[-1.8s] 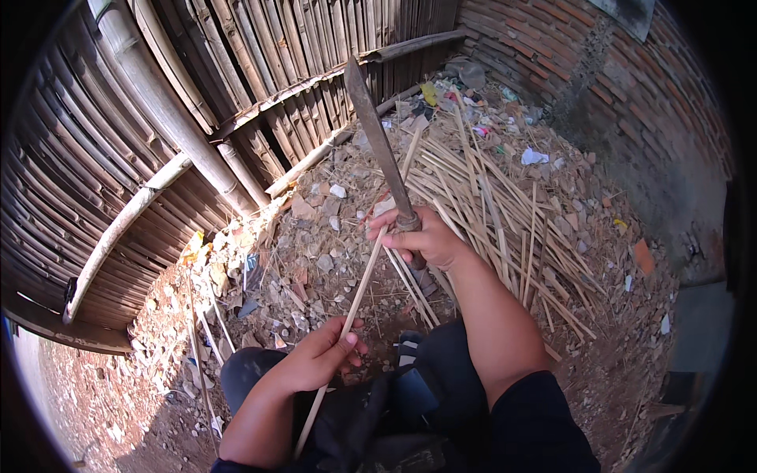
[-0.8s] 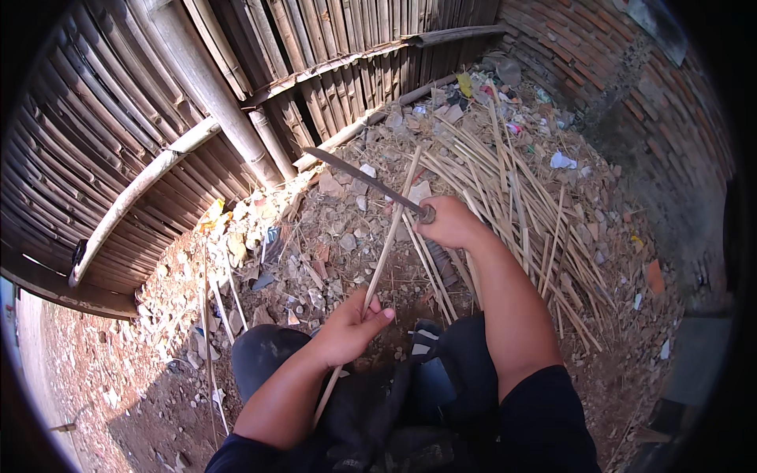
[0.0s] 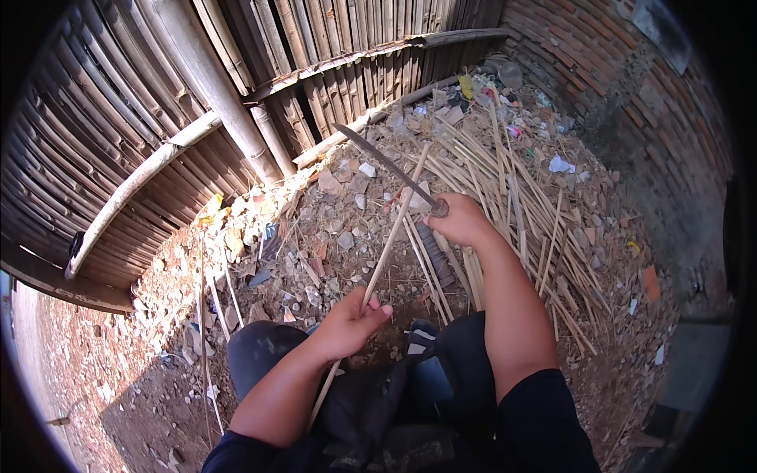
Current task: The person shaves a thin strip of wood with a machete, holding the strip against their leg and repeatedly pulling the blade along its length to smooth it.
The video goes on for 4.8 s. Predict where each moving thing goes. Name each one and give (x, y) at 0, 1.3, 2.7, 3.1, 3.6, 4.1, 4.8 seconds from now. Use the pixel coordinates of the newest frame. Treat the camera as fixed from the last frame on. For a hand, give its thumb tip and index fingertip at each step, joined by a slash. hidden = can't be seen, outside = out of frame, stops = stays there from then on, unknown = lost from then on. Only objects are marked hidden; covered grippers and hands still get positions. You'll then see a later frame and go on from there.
machete with wooden handle: (397, 173) (371, 190) (389, 189) (367, 207) (366, 205) (361, 215) (394, 182)
left hand: (391, 309)/(376, 311) (381, 291)/(371, 304) (380, 298)/(367, 307) (373, 295)/(366, 305) (375, 291)/(369, 304) (373, 295)/(370, 308) (381, 300)/(378, 315)
right hand: (428, 219)/(434, 208) (413, 234)/(417, 217) (424, 238)/(425, 227) (414, 247)/(416, 227) (410, 252)/(407, 240) (414, 249)/(410, 232) (422, 231)/(422, 220)

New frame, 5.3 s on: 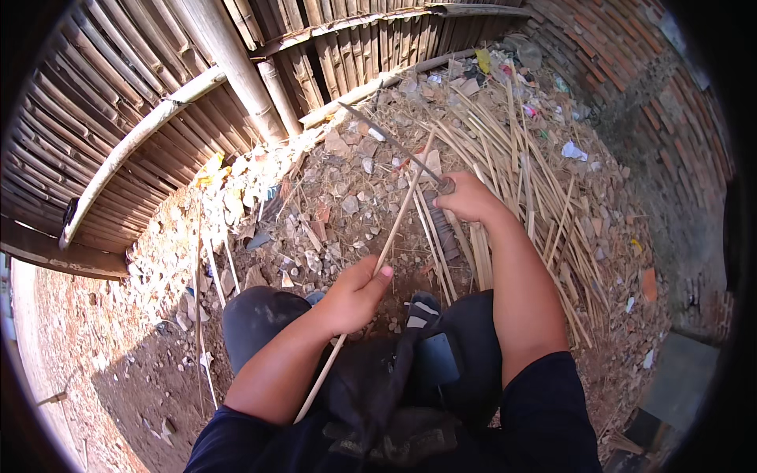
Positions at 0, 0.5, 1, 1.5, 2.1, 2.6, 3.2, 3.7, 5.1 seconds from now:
machete with wooden handle: (402, 149) (424, 129) (355, 195) (363, 169) (386, 150) (374, 178) (392, 148) (374, 179) (351, 209)
thin bamboo strip: (380, 264) (380, 252) (366, 246) (368, 257) (376, 260) (379, 262) (382, 254) (378, 247) (376, 250)
left hand: (391, 270)/(383, 283) (378, 251)/(388, 269) (368, 244)/(383, 256) (395, 289)/(378, 268) (393, 301)/(385, 276) (390, 306)/(384, 282) (399, 274)/(392, 277) (376, 249)/(394, 258) (380, 251)/(384, 264)
right hand: (438, 207)/(440, 190) (443, 192)/(452, 180) (409, 232)/(415, 213) (409, 220)/(414, 207) (429, 210)/(428, 199) (431, 203)/(431, 185) (438, 198)/(440, 182) (431, 213)/(434, 201) (421, 224)/(418, 208)

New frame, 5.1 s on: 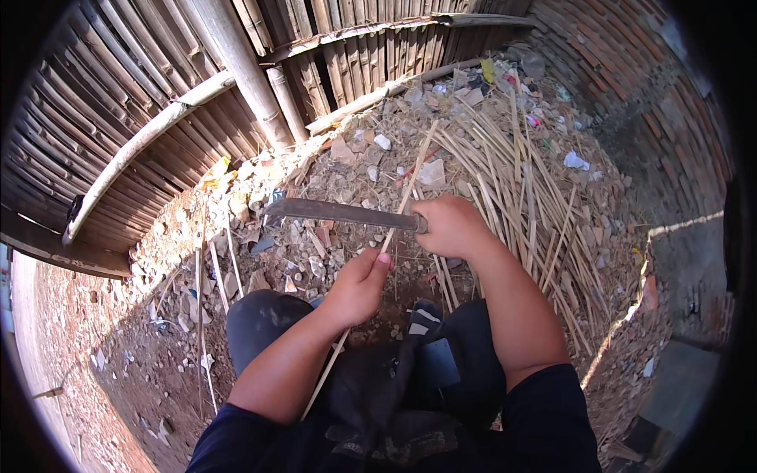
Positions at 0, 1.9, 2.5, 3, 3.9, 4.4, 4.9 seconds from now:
machete with wooden handle: (357, 215) (416, 150) (390, 166) (373, 203) (497, 132) (441, 131) (501, 122)
thin bamboo strip: (381, 255) (390, 267) (385, 265) (387, 264) (402, 252) (398, 252) (386, 245)
left hand: (385, 256)/(388, 270) (396, 275)/(385, 284) (392, 266)/(385, 278) (392, 269)/(386, 279) (394, 261)/(409, 278) (398, 271)/(401, 270) (349, 307)/(356, 321)
right hand: (425, 231)/(422, 216) (444, 206)/(443, 194) (437, 213)/(436, 200) (434, 223)/(431, 201) (467, 176)/(470, 171) (438, 204)/(431, 197) (471, 170)/(470, 163)

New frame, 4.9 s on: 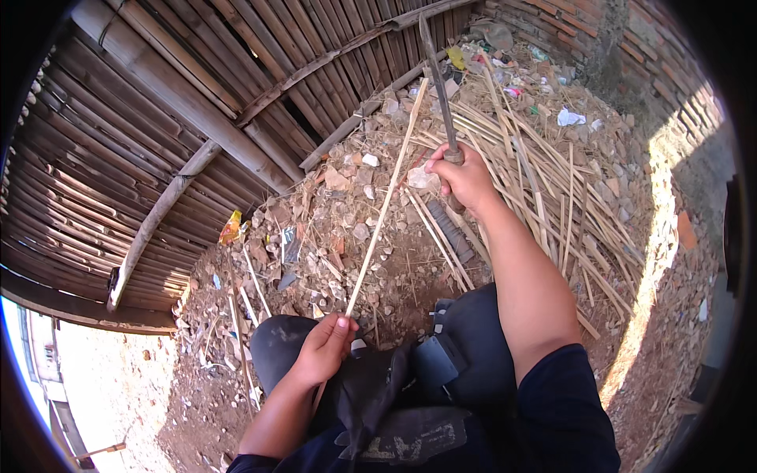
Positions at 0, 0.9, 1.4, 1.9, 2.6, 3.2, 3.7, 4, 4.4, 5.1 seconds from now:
machete with wooden handle: (445, 109) (335, 242) (326, 239) (325, 244) (329, 245) (341, 215) (341, 220) (343, 214) (330, 232) (356, 215)
left hand: (344, 319)/(355, 331) (359, 287)/(367, 299) (352, 283)/(362, 297) (354, 281)/(362, 294) (355, 284)/(364, 298) (361, 289)/(367, 302) (360, 286)/(358, 299) (359, 287)/(361, 298) (359, 289)/(364, 299) (367, 296)/(366, 306)
right hand: (429, 165)/(429, 158) (397, 254)/(390, 245) (384, 245)/(379, 232) (382, 251)/(380, 243) (390, 241)/(384, 229) (398, 236)/(396, 223) (396, 238)/(392, 230) (395, 239)/(389, 228) (393, 240)/(390, 226) (412, 219)/(413, 208)

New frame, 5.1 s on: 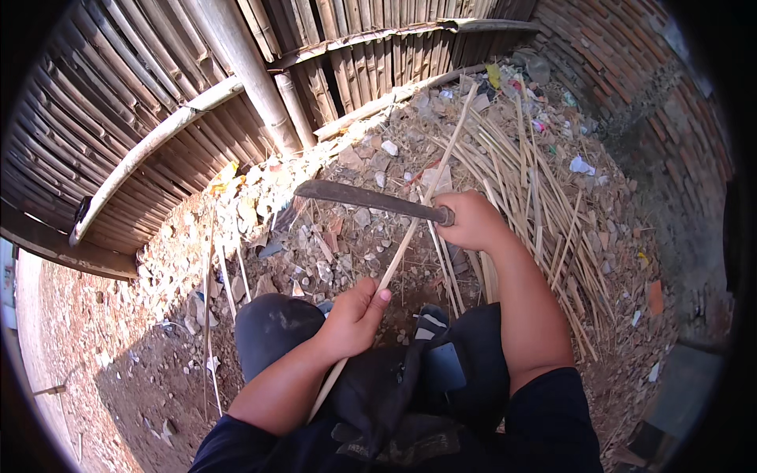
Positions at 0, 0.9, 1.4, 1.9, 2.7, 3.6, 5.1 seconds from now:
machete with wooden handle: (384, 202) (408, 160) (450, 144) (392, 195) (375, 209) (369, 221) (381, 223)
thin bamboo strip: (402, 248) (411, 248) (416, 248) (395, 242) (391, 253) (389, 258) (376, 248)
left hand: (387, 292)/(380, 302) (392, 301)/(387, 310) (395, 293)/(401, 306) (380, 288)/(386, 295) (388, 296)/(378, 296) (389, 296)/(379, 298) (374, 282)/(368, 296)
right hand: (442, 222)/(443, 212) (449, 208)/(448, 192) (475, 196)/(484, 179) (436, 235)/(440, 217) (424, 243)/(424, 223) (428, 248)/(424, 233) (441, 242)/(442, 224)

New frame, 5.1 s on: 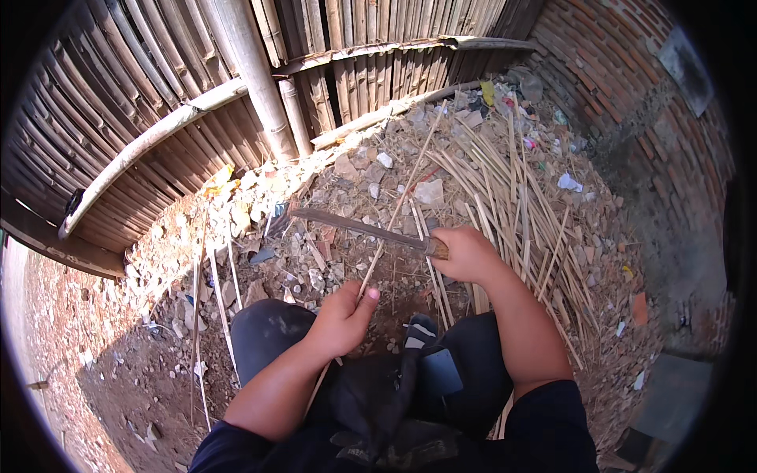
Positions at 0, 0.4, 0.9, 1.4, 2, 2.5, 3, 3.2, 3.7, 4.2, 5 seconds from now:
machete with wooden handle: (378, 233) (391, 207) (392, 200) (392, 197) (412, 179) (455, 139) (559, 148) (583, 168) (393, 183) (345, 224) (341, 216)
thin bamboo strip: (376, 257) (391, 263) (390, 261) (391, 268) (390, 272) (409, 253) (428, 283) (435, 290) (395, 204) (386, 222) (374, 219)
left hand: (374, 289)/(367, 303) (389, 305)/(377, 310) (384, 305)/(373, 311) (395, 323)/(389, 313) (389, 335)/(387, 316) (398, 321)/(395, 308) (329, 390)/(333, 359) (316, 396)/(314, 396) (377, 291)/(360, 296) (374, 307)/(361, 298) (369, 306)/(353, 293)
right hand: (437, 253)/(437, 236) (439, 247)/(441, 235) (441, 241)/(438, 225) (438, 242)/(440, 232) (445, 233)/(447, 219) (445, 213)/(445, 209) (513, 174)/(510, 165) (548, 176)/(543, 167) (439, 231)/(443, 212) (404, 253)/(402, 234) (401, 247)/(403, 236)

